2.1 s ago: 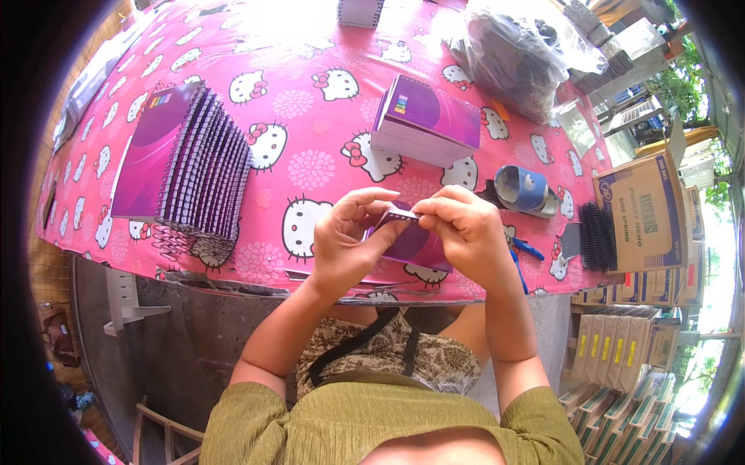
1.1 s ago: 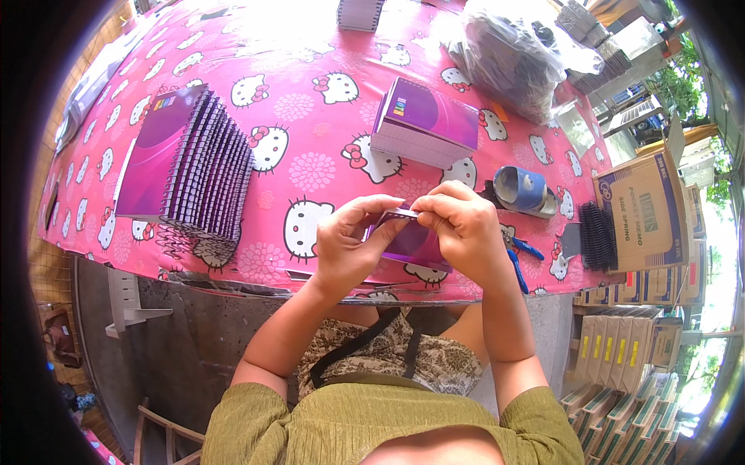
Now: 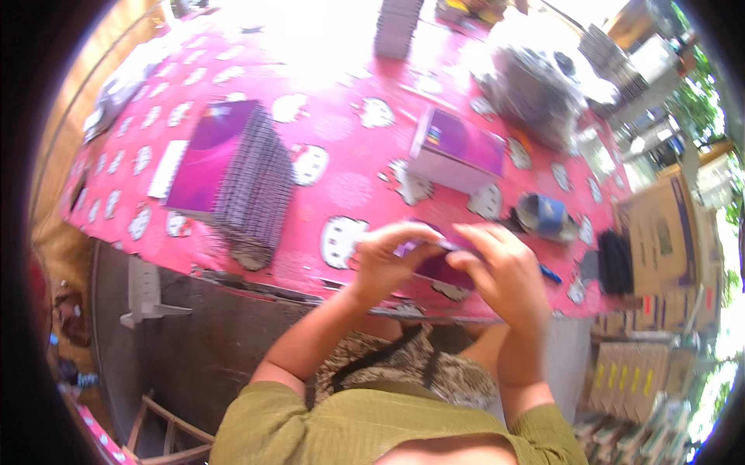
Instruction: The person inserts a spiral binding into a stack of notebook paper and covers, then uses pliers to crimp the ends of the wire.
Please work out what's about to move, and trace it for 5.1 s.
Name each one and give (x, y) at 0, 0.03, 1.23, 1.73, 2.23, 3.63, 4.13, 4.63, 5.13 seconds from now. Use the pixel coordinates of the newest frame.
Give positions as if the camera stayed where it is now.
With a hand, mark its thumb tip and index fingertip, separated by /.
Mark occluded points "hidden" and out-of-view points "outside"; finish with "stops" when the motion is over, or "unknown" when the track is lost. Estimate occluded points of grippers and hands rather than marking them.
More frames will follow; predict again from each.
purple pocket notebook: (435, 251) (442, 253) (454, 235) (434, 207) (432, 221) (211, 147) stops
purple pocket notebook: (445, 272) (445, 272) (445, 272) (445, 272) (445, 272) (457, 261) stops
blue-handled pliers: (547, 273) (547, 273) (534, 282) (481, 303) (436, 309) (545, 280) stops
black spiral binding wire: hidden hidden hidden hidden hidden hidden hidden (606, 241) (506, 269)
left hand: (436, 246)/(435, 235) (436, 247)/(436, 235) (450, 243)/(442, 231) (416, 247)/(409, 244) (408, 255)/(393, 266) (428, 264)/(445, 221) (461, 259)/(468, 250) (455, 259)/(460, 250) (465, 265)/(462, 249)
right hand: (453, 257)/(462, 231) (458, 262)/(470, 233) (521, 293)/(544, 268) (464, 310)/(484, 277) (452, 301)/(434, 284) (469, 273)/(488, 273) (543, 260)/(548, 260) (605, 244)/(609, 238) (497, 273)/(505, 257)

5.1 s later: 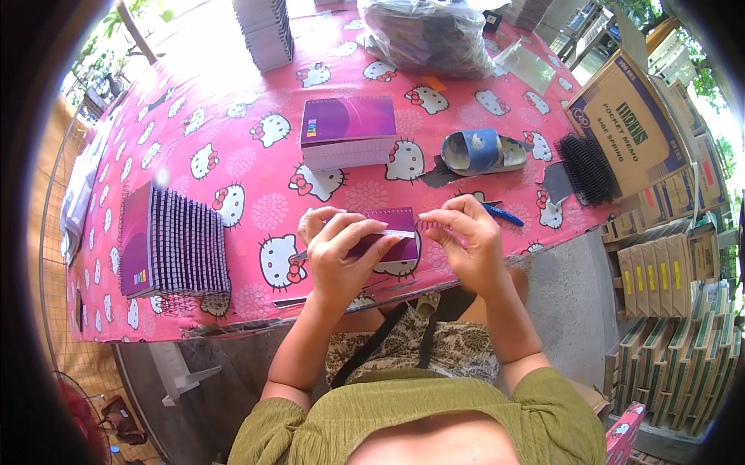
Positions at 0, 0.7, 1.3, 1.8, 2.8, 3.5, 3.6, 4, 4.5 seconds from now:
purple pocket notebook: (377, 238) (373, 237) (384, 234) (385, 237) (372, 243) (372, 233) (371, 230) (362, 221) (360, 226)
blue-handled pliers: (501, 215) (501, 215) (501, 215) (501, 215) (501, 215) (501, 215) (501, 215) (501, 215) (438, 280)
blue slide sandal: (483, 152) (483, 152) (483, 152) (483, 152) (443, 213) (384, 192) (420, 157) (489, 154) (489, 154)
black spiral binding wire: (435, 227) (433, 232) (418, 233) (411, 237) hidden (393, 243) (380, 231) (353, 220) (377, 225)
left hand: (391, 239)/(378, 226) (390, 236)/(377, 226) (395, 236)/(385, 224) (398, 236)/(389, 222) (395, 247)/(374, 208) (331, 229)/(322, 206) (330, 232)/(324, 211) (332, 227)/(325, 218) (372, 260)/(363, 255)
right hand: (429, 233)/(427, 215) (430, 237)/(422, 224) (417, 235)/(421, 221) (411, 226)/(415, 223) (441, 212)/(443, 193) (410, 200)/(413, 176) (442, 172)/(448, 150) (484, 198)/(511, 164) (435, 288)/(444, 260)

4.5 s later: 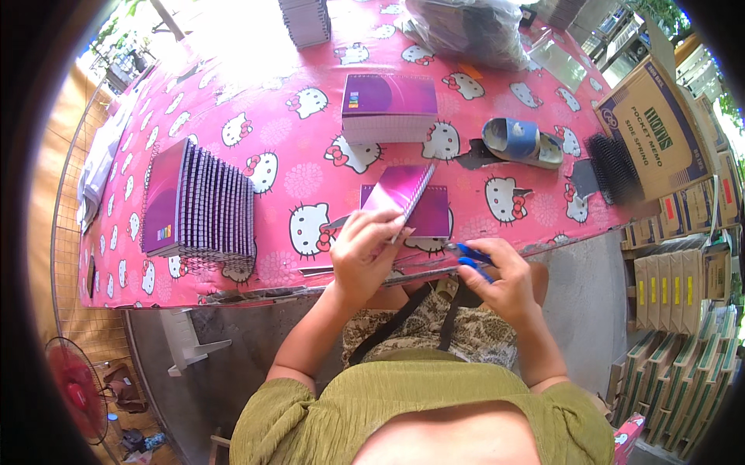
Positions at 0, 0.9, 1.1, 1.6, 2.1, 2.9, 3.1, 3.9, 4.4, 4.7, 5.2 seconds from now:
purple pocket notebook: (398, 198) (404, 194) (382, 220) (169, 194) (159, 200) stops
purple pocket notebook: (426, 214) (426, 214) (426, 214) (426, 214) (405, 211) (405, 211) (407, 209) (405, 207) (412, 216) (410, 219) (424, 217)
blue-handled pliers: (470, 258) (504, 207) (521, 208) stops
black spiral binding wire: (418, 195) (409, 195) (313, 193) (139, 204) (130, 211) hidden hidden hidden hidden hidden hidden
black spiral binding wire: hidden hidden hidden hidden hidden hidden hidden (598, 147) (467, 216) stops
left hand: (406, 234)/(398, 227) (409, 220)/(391, 213) (407, 223)/(378, 205) (128, 249)/(145, 220) (161, 362)/(136, 330) (379, 218)/(375, 185) (392, 223)/(377, 183) (411, 210)/(411, 203) (425, 221)/(416, 207) (424, 223)/(415, 210) (433, 217)/(422, 205)
right hand: (465, 267)/(476, 240) (493, 216)/(503, 195) (418, 216)/(402, 184) (176, 162)/(182, 135) (422, 184)/(428, 164) (415, 217)/(433, 204) (414, 216)/(430, 203) (595, 152)/(595, 148) (457, 214)/(455, 204) (447, 211)/(451, 197) (453, 220)/(460, 206)

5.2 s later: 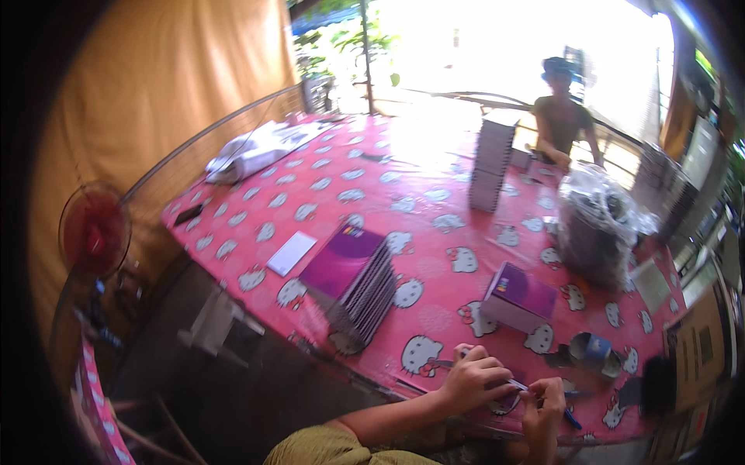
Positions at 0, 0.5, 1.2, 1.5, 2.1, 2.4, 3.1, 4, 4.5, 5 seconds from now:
purple pocket notebook: (505, 384) (505, 381) (502, 384) (501, 381) (500, 383) (489, 377) (492, 374) (501, 380) (488, 363) (490, 365)
blue-handled pliers: (569, 414) (569, 414) (569, 414) (569, 414) (569, 414) (569, 414) (569, 414) (569, 414) (535, 413) (486, 417)
blue slide sandal: (595, 353) (595, 353) (595, 350) (607, 340) (553, 391) (518, 359) (541, 344) (589, 346) stops
black spiral binding wire: (531, 393) (531, 387) (529, 401) (527, 403) (505, 389) (495, 381) (499, 379) (506, 379) (497, 370) (501, 369)
left hand: (510, 387)/(507, 376) (511, 386)/(511, 375) (503, 393)/(508, 377) (503, 390)/(502, 374) (498, 388)/(500, 370) (475, 365)/(479, 347) (463, 357)/(469, 342) (487, 374)/(484, 363) (482, 387)/(478, 378) (478, 385)/(475, 383)
right hand: (521, 394)/(531, 386) (524, 387)/(531, 379) (592, 370)/(607, 353) (597, 370)/(609, 361) (534, 388)/(544, 378) (526, 372)/(541, 362) (554, 356)/(562, 344) (572, 391)/(595, 371) (527, 417)/(542, 400) (495, 416)/(484, 414)

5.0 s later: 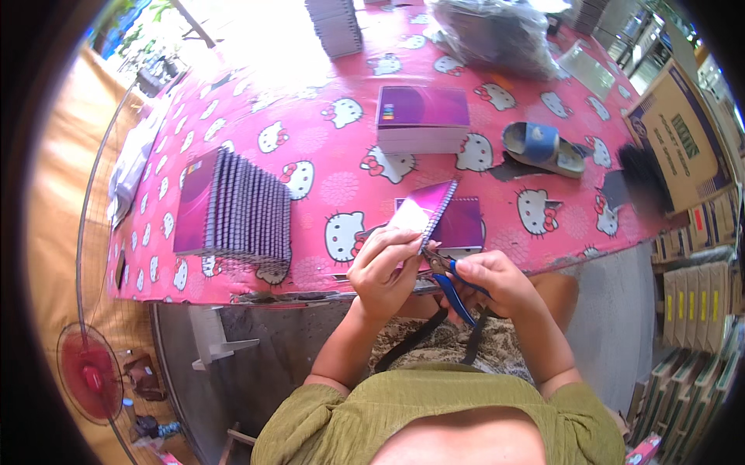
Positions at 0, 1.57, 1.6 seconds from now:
purple pocket notebook: (424, 214) (203, 200) (203, 200)
blue-handled pliers: (452, 280) (549, 220) (549, 220)
black spiral binding wire: (439, 214) (183, 204) (183, 204)
left hand: (423, 244)/(414, 245) (421, 237)/(425, 207) (421, 239)/(426, 207)
right hand: (463, 274)/(452, 274) (466, 249)/(478, 231) (464, 247)/(476, 231)

